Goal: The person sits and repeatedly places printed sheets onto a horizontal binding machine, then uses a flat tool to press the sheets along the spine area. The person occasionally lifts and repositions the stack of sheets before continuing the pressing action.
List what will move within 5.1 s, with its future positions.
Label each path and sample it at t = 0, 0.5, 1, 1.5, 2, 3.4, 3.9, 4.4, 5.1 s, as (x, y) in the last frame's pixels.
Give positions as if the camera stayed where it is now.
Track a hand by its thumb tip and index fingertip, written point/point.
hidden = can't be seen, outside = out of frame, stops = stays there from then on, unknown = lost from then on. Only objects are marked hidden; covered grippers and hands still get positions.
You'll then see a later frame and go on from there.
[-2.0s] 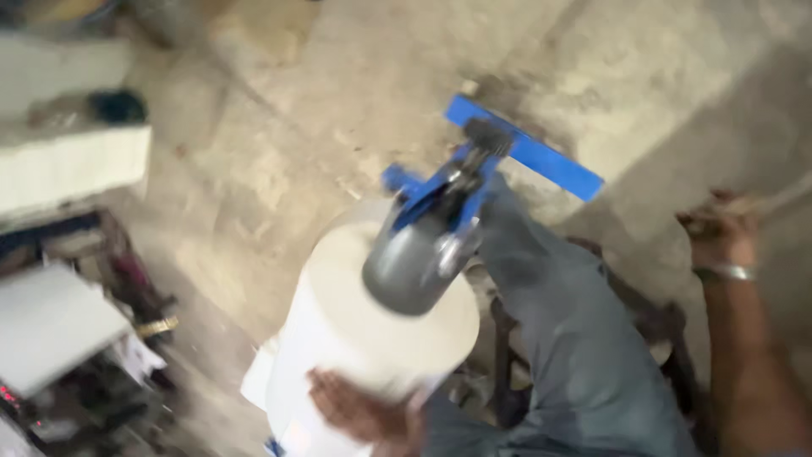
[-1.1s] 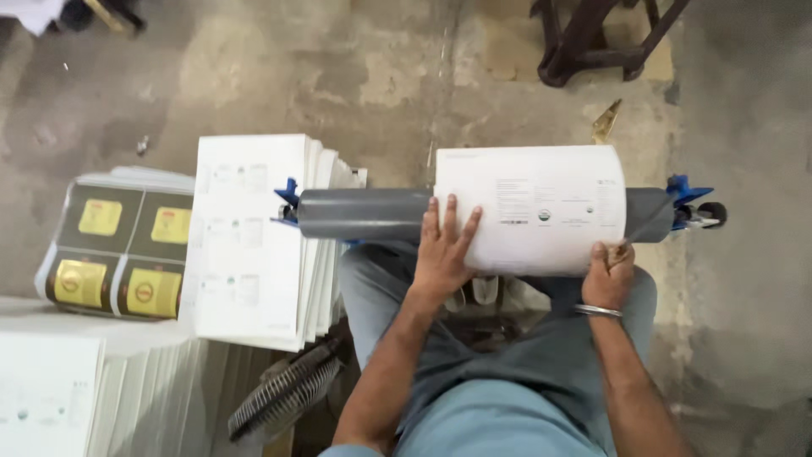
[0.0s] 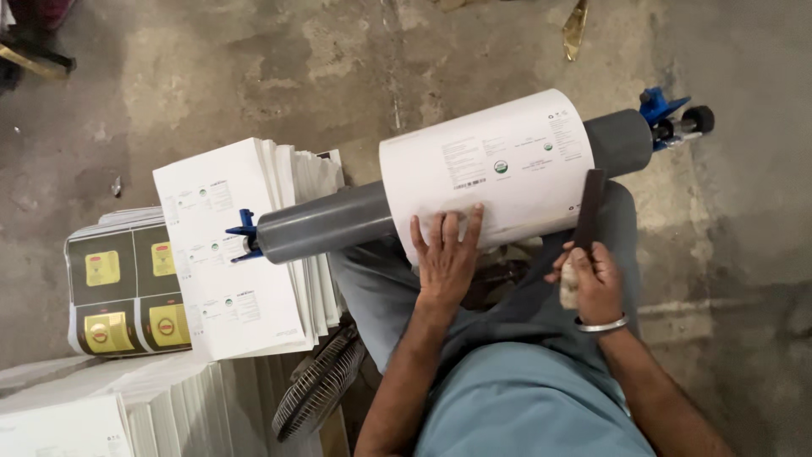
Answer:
roll of white printed sheets: (487, 175) (491, 170) (484, 169) (480, 158) (487, 166) (485, 164) (485, 166) (505, 160) (493, 162)
flat dark blade with wrapped handle: (584, 236) (578, 235) (575, 215) (604, 223) (578, 218) (577, 214) (565, 209) (458, 256) (492, 239)
left hand: (473, 241)/(478, 206) (481, 249)/(485, 229) (516, 210)/(479, 160) (507, 216)/(485, 180) (507, 222)/(490, 181) (457, 175)/(457, 145) (474, 179)/(464, 146) (500, 168)/(492, 170) (493, 182)/(475, 174)
right hand: (577, 252)/(567, 251) (578, 243)/(563, 248) (571, 219)/(558, 227) (607, 225)/(578, 219) (567, 224)/(559, 228) (569, 226)/(559, 235) (562, 206)/(552, 212) (490, 267)/(466, 245) (520, 247)/(496, 230)

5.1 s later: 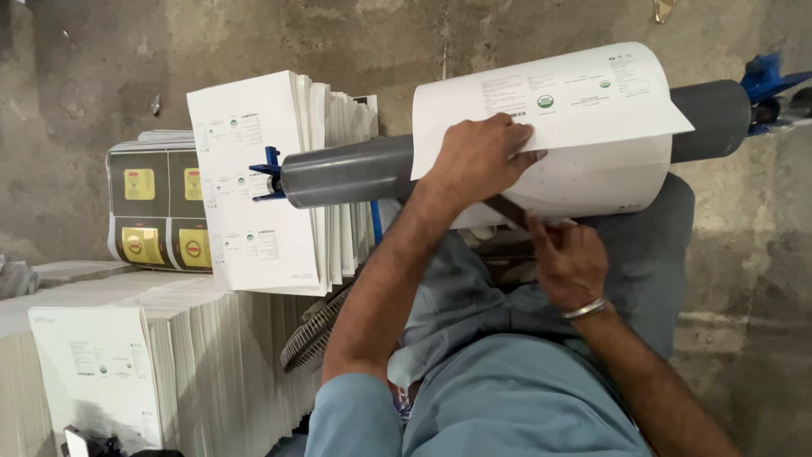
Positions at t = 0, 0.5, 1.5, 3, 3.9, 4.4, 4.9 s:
roll of white printed sheets: (543, 135) (540, 137) (543, 142) (538, 138) (556, 146) (550, 142) (545, 141)
flat dark blade with wrapped handle: (523, 218) (590, 211) (643, 255) (625, 226) (468, 207) (494, 229) (510, 217)
left hand: (539, 157)/(520, 144) (536, 144)/(523, 135) (534, 193)/(531, 137) (502, 123)/(509, 99) (536, 132)/(528, 132) (529, 143)/(521, 141) (526, 140)/(516, 140)
right hand: (551, 233)/(529, 210) (611, 225)/(605, 218) (656, 257)/(675, 261) (617, 227)/(605, 225) (491, 224)/(470, 202) (533, 242)/(508, 218) (531, 226)/(511, 205)

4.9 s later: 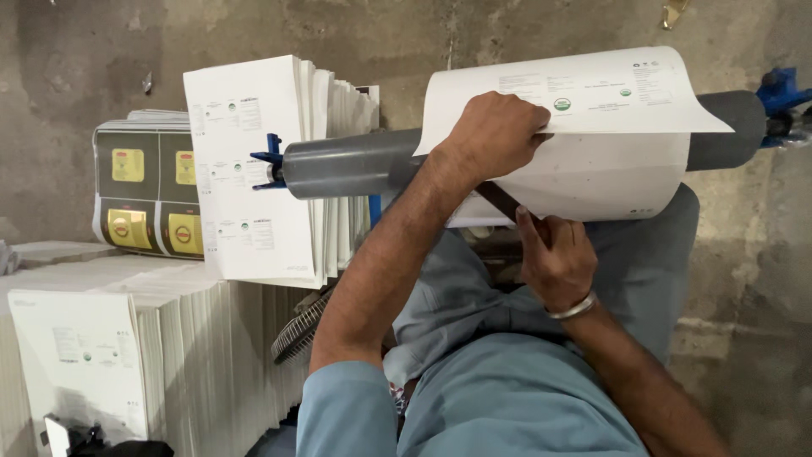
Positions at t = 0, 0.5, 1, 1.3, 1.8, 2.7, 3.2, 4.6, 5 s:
roll of white printed sheets: (558, 137) (554, 141) (552, 131) (547, 134) (533, 138) (538, 130) (548, 133) (535, 129) (540, 134)
flat dark blade with wrapped handle: (520, 213) (590, 197) (651, 184) (623, 245) (718, 234) (638, 222) (632, 213) (626, 220) (627, 221)
left hand: (539, 135)/(528, 135) (545, 136)/(531, 136) (533, 137)/(524, 134) (526, 164)/(527, 121) (504, 103)/(505, 95) (510, 111)/(513, 107) (517, 124)/(512, 128) (505, 108)/(511, 92) (510, 120)/(508, 119)
right hand: (539, 223)/(522, 201) (594, 244)/(589, 243) (659, 207)/(664, 201) (628, 249)/(645, 243) (703, 262)/(696, 242) (630, 229)/(624, 225) (624, 218)/(618, 215) (624, 221)/(605, 223) (626, 220)/(607, 224)

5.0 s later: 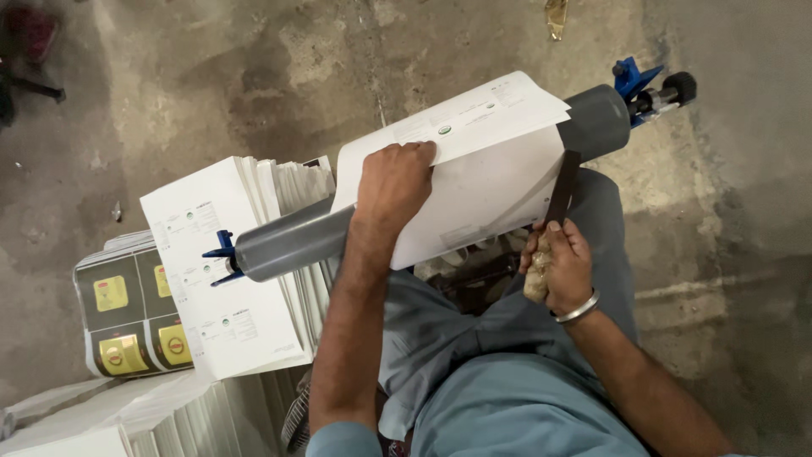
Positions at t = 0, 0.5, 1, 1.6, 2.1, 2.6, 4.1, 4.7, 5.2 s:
roll of white printed sheets: (452, 170) (460, 170) (464, 167) (467, 165) (479, 174) (453, 173) (457, 165) (466, 172) (464, 172)
flat dark blade with wrapped handle: (553, 222) (482, 236) (453, 237) (526, 204) (556, 213) (562, 220) (528, 199) (514, 210) (441, 241)
left hand: (422, 166)/(421, 165) (434, 176)/(429, 179) (441, 171)/(444, 172) (475, 200)/(449, 177) (423, 130)/(423, 130) (422, 169)/(420, 169) (464, 200)/(434, 157) (420, 127)/(424, 128) (430, 152)/(432, 151)
right hand: (552, 222)/(538, 230) (491, 262)/(484, 256) (487, 245)/(450, 229) (540, 215)/(523, 195) (556, 232)/(547, 219) (561, 226)/(552, 229) (540, 201)/(523, 182) (536, 226)/(522, 205) (463, 249)/(446, 232)

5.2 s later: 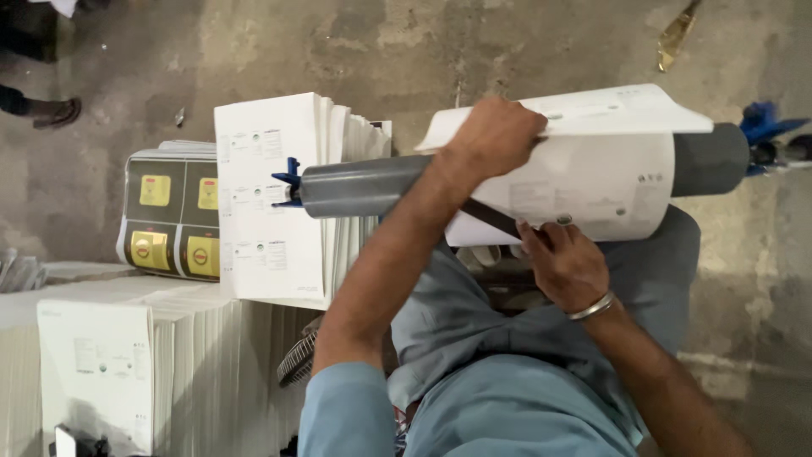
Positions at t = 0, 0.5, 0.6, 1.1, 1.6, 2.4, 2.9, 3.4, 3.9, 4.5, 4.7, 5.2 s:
flat dark blade with wrapped handle: (510, 226) (482, 206) (514, 195) (647, 171) (600, 215) (479, 212) (539, 201) (652, 186) (657, 179) (663, 209) (648, 244) (708, 275)
left hand: (529, 135)/(529, 134) (545, 131)/(542, 132) (538, 131)/(536, 134) (533, 123)/(536, 122) (524, 147)/(531, 140) (537, 148)/(537, 143) (532, 148)/(529, 150) (521, 163)/(518, 160) (517, 166)/(515, 163) (515, 177)/(524, 157) (527, 191)/(532, 154) (525, 166)/(528, 144)
right hand: (529, 241)/(521, 218) (500, 220)/(486, 197) (529, 210)/(517, 188) (661, 198)/(665, 176) (616, 235)/(615, 215) (498, 230)/(483, 204) (550, 228)/(546, 206) (671, 197)/(670, 185) (673, 188)/(678, 185) (648, 233)/(662, 224) (646, 260)/(656, 248) (706, 302)/(691, 290)

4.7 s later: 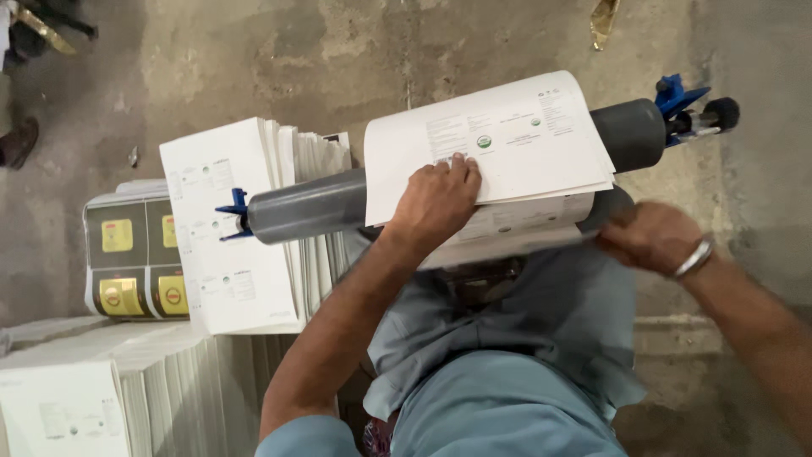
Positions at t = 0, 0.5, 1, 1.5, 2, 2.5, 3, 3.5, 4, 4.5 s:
roll of white printed sheets: (485, 165) (489, 173) (489, 177) (495, 171) (498, 167) (494, 169) (486, 171) (497, 163) (505, 167) (491, 169)
flat dark blade with wrapped handle: (599, 228) (655, 252) (486, 233) (427, 227) (503, 202) (585, 162) (522, 218) (439, 211) (525, 193) (575, 159)
left hand: (470, 198)/(467, 161) (464, 173)/(464, 151) (450, 146)/(450, 146) (469, 145)/(469, 142) (465, 149)/(466, 148) (454, 127)/(457, 129) (452, 157)/(455, 161) (463, 133)/(463, 131) (467, 145)/(471, 145) (453, 124)/(456, 124)
right hand: (600, 245)/(607, 231) (657, 279)/(642, 269) (507, 254)/(490, 225) (444, 240)/(424, 218) (520, 217)/(511, 201) (602, 196)/(600, 168) (542, 238)/(532, 214) (453, 225)/(437, 203) (544, 207)/(538, 188) (591, 191)/(594, 167)

